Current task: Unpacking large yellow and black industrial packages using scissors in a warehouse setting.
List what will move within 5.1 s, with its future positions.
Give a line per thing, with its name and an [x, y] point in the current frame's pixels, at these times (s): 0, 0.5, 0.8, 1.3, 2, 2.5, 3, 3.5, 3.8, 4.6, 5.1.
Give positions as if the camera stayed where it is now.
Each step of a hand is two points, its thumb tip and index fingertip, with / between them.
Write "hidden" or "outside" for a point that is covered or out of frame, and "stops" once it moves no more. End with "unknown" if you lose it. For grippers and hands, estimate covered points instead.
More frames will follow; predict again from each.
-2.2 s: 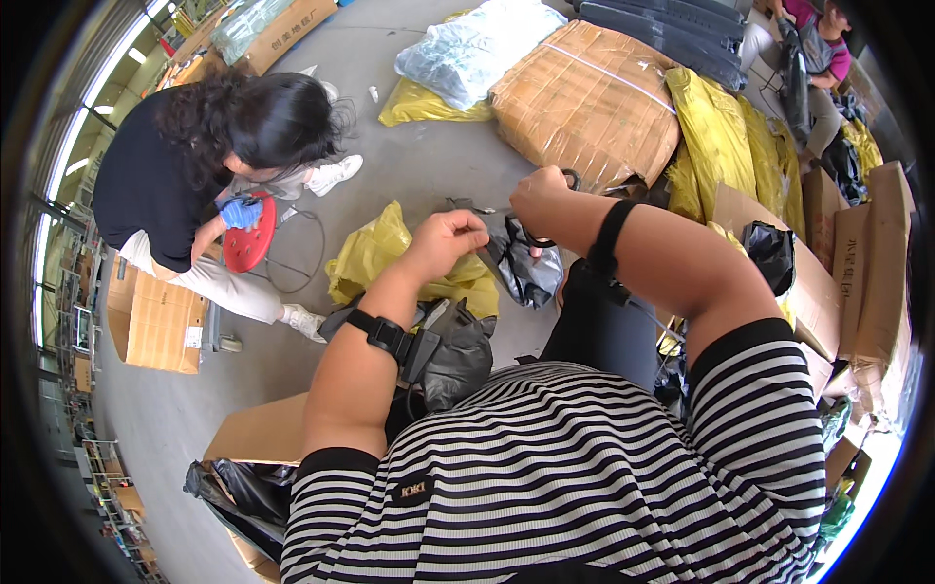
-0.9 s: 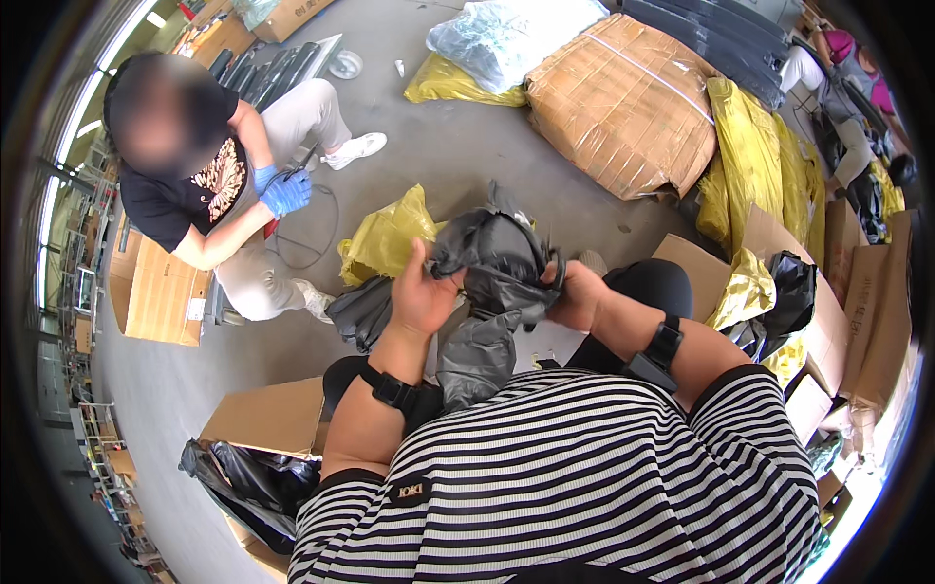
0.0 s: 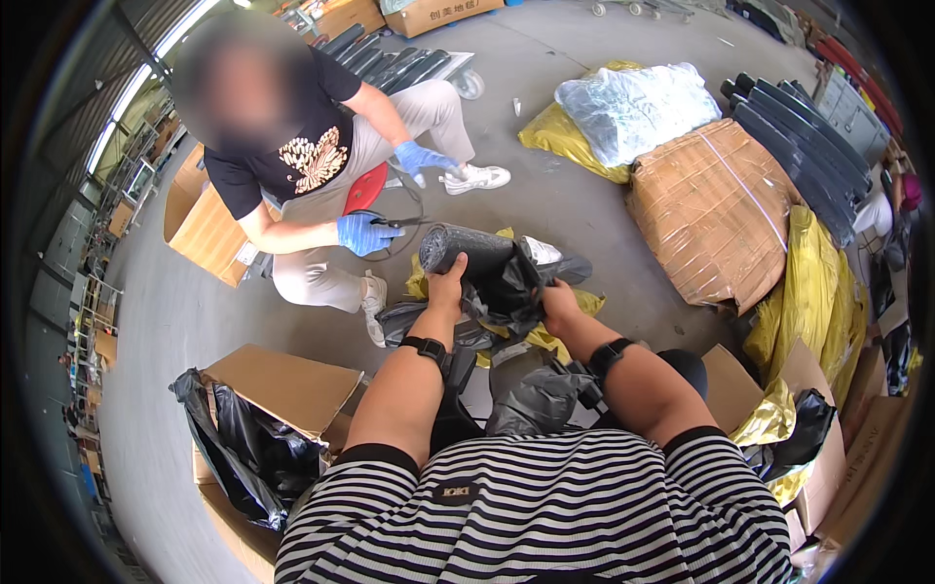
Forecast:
black scissors: [546, 292] [571, 294] [565, 272] [602, 288] [617, 292] [675, 323] [673, 334] [642, 329] [662, 316] [643, 293] [588, 320]
gray plastic mailer bag: [511, 289] [521, 288] [530, 275] [506, 282] [253, 434] stops
black shrink-wrapped mat roll: [467, 251] [469, 232] [455, 237] [455, 237] [455, 237] [455, 237] [455, 237] [455, 237] [455, 237] [455, 237] hidden
gray plastic mailer bag: [538, 397] [538, 397] [538, 397] [538, 397] [537, 406] [548, 320] [581, 347] [578, 350] [572, 353] [555, 341] [567, 364]
left hand: [467, 254]/[454, 248] [461, 252]/[449, 238] [513, 295]/[499, 267] [496, 332]/[486, 308] [564, 395]/[573, 373] [519, 249]/[523, 252] [580, 299]/[575, 295] [570, 304]/[560, 305] [561, 298]/[555, 300] [507, 281]/[510, 279] [533, 311]/[538, 309]
right hand: [533, 286]/[538, 271] [557, 296]/[563, 287] [541, 277]/[559, 271] [606, 264]/[600, 273] [630, 282]/[606, 277] [664, 336]/[656, 306] [692, 357]/[681, 308] [662, 358]/[660, 315] [673, 362]/[671, 301] [653, 337]/[660, 277] [601, 327]/[599, 307]

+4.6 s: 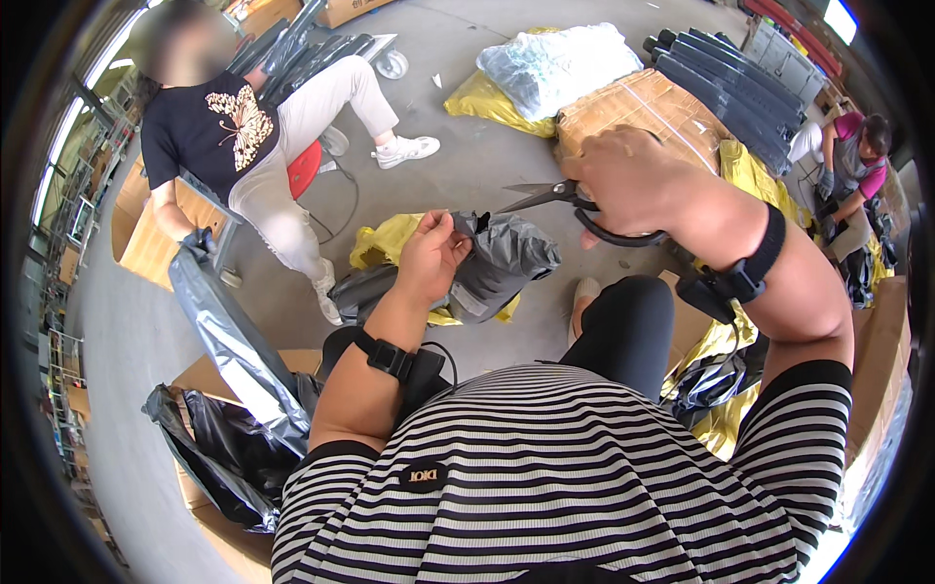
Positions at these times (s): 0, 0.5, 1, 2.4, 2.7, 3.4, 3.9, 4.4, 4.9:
black scissors: [573, 194] [527, 230] [496, 235] [514, 242] [492, 219] [417, 222] [480, 279] [506, 278] [457, 251]
gray plastic mailer bag: [501, 263] [516, 281] [510, 290] [450, 289] [439, 254] [376, 227] [435, 272] [458, 257] [395, 171]
black shrink-wrapped mat roll: hidden hidden hidden hidden hidden [356, 203] [400, 200] [417, 181] [417, 181]
left hand: [447, 213]/[450, 211] [476, 236]/[479, 234] [467, 273]/[471, 275] [389, 282]/[401, 279] [421, 259]/[404, 232] [384, 225]/[358, 223] [427, 308]/[425, 303] [441, 216]/[446, 223] [361, 107]/[374, 106]
right hand: [591, 232]/[586, 179] [541, 233]/[535, 217] [523, 259]/[510, 220] [516, 270]/[503, 250] [482, 256]/[476, 217] [399, 233]/[404, 216] [463, 284]/[469, 272] [479, 289]/[503, 268] [428, 263]/[442, 245]

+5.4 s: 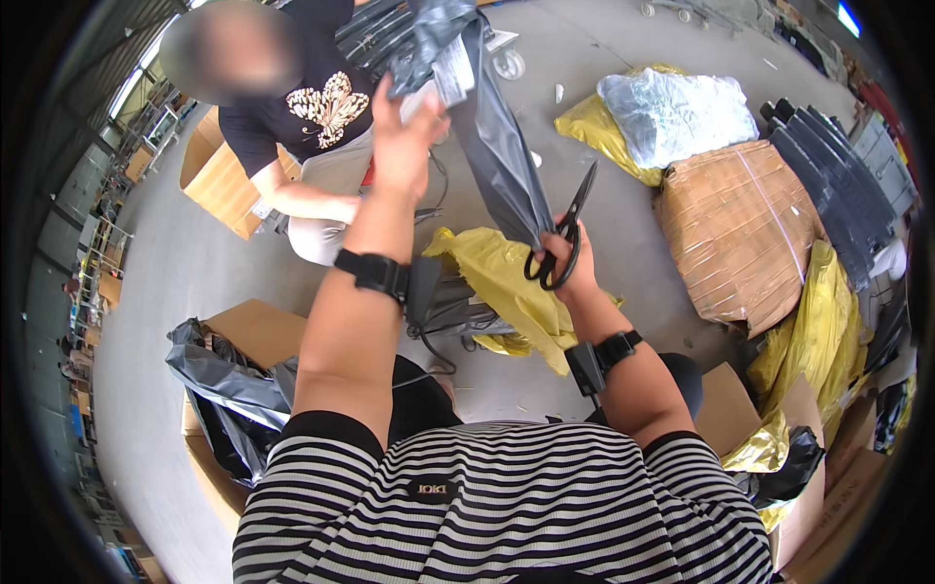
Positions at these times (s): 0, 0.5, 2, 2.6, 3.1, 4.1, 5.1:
black scissors: [564, 234] [576, 404] [652, 364] [619, 299] [652, 301] [614, 308] [630, 405]
gray plastic mailer bag: [489, 131] [503, 286] [292, 422] [243, 400] stops
gray plastic mailer bag: hidden hidden [439, 316] [439, 316] [439, 316] [528, 289] [569, 361]
left hand: [437, 100]/[407, 92] [500, 278]/[499, 262] [330, 455]/[327, 445] [341, 339]/[343, 323] [406, 348]/[401, 319] [497, 229]/[497, 239] [617, 327]/[587, 326]
right hand: [542, 239]/[552, 224] [559, 374]/[554, 387] [640, 338]/[646, 344] [609, 288]/[614, 291] [641, 291]/[640, 289] [601, 302]/[599, 297] [607, 434]/[647, 393]

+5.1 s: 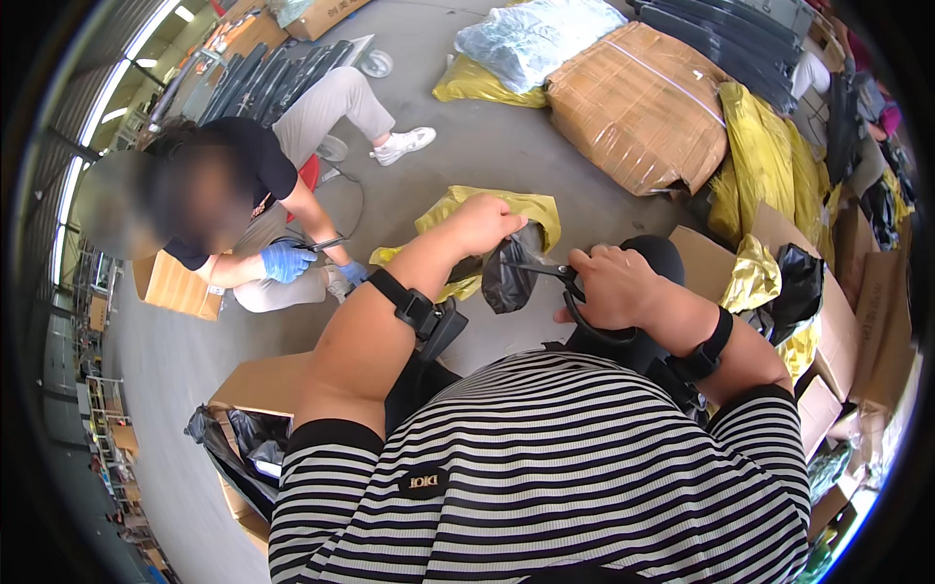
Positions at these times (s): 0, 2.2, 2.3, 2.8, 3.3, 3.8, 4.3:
black scissors: [570, 277] [594, 253] [593, 253] [593, 243] [569, 226] [591, 210] [554, 257]
gray plastic mailer bag: [508, 273] [548, 270] [548, 270] [552, 270] [528, 254] [500, 239] [529, 261]
left hand: [526, 218]/[502, 231] [557, 201]/[546, 219] [556, 201]/[545, 218] [544, 203]/[540, 218] [495, 207]/[495, 225] [449, 201]/[456, 217] [498, 210]/[503, 215]
right hand: [560, 312]/[583, 262] [581, 298]/[621, 259] [580, 295]/[621, 256] [582, 272]/[612, 232] [559, 238]/[579, 213] [568, 218]/[589, 198] [541, 234]/[517, 259]

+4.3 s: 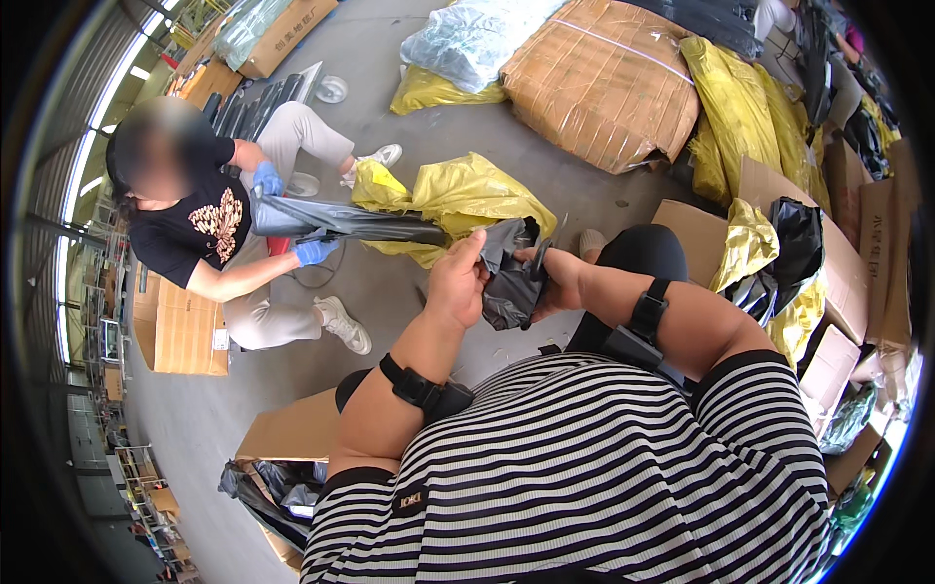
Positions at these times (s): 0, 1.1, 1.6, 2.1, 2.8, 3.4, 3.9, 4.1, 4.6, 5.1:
black scissors: [538, 263] [518, 261] [508, 239] [522, 288] [522, 262] [519, 254] [479, 279] [481, 318] [516, 283] [563, 135]
gray plastic mailer bag: [511, 273] [468, 247] [462, 228] [468, 273] [485, 254] [472, 260] [389, 134] stops
black shrink-wrapped mat roll with print: hidden hidden hidden [405, 229] [452, 225] [191, 229] [119, 360] [227, 256] [360, 90] [487, 40]
left hand: [468, 228]/[475, 233] [457, 272]/[466, 262] [413, 245]/[413, 239] [374, 211]/[357, 197] [467, 244]/[450, 193] unknown
right hand: [520, 242]/[500, 271] [501, 230]/[488, 241] [478, 241]/[488, 227] [510, 286]/[506, 265] [503, 260]/[508, 245] [524, 247]/[525, 241] [461, 254]/[460, 269] [458, 292]/[455, 322] [490, 296]/[470, 268] [578, 123]/[528, 119]

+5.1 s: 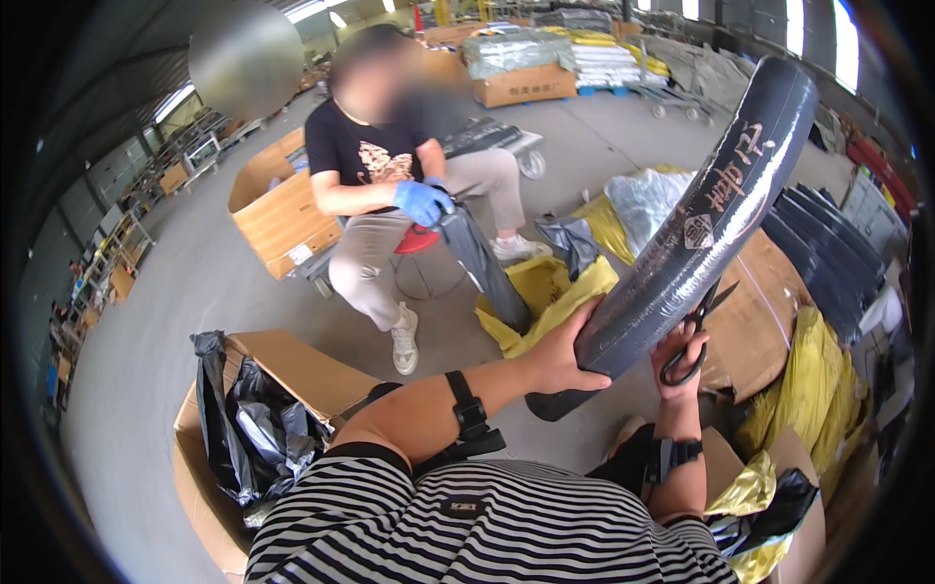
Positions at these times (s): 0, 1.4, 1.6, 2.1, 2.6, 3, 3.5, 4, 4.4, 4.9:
black scissors: [691, 333] [714, 328] [711, 345] [719, 352] [693, 339] [674, 329] [663, 326] [660, 332] [646, 320] [670, 342]
gray plastic mailer bag: [570, 241] [570, 241] [570, 241] [570, 241] [512, 307] [536, 270] [509, 280] [518, 296] [509, 277] [370, 260]
black shrink-wrapped mat roll with print: [694, 241] [700, 387] [700, 407] [717, 391] [696, 376] [680, 365] [672, 361] [663, 360] [652, 350] [630, 336]
yellow woven sack: [548, 299] [548, 299] [548, 299] [548, 299] [529, 358] [557, 341] [555, 348] [530, 373] [541, 355] [399, 369]
left hand: [605, 379]/[600, 294] [539, 394]/[542, 378] [558, 361]/[567, 343] [573, 298]/[581, 292] [523, 369]/[527, 365] [548, 338]/[554, 335] [510, 330]/[510, 323] [484, 344]/[487, 347] [497, 319]/[488, 318] [297, 306]/[299, 308]
right hand: [705, 331]/[676, 308] [717, 375]/[690, 374] [709, 414]/[697, 411] [772, 363]/[741, 333] [748, 335]/[716, 319] [740, 327]/[701, 301] [724, 317]/[685, 300] [715, 315]/[683, 306] [706, 310]/[674, 294] [691, 309]/[667, 293]

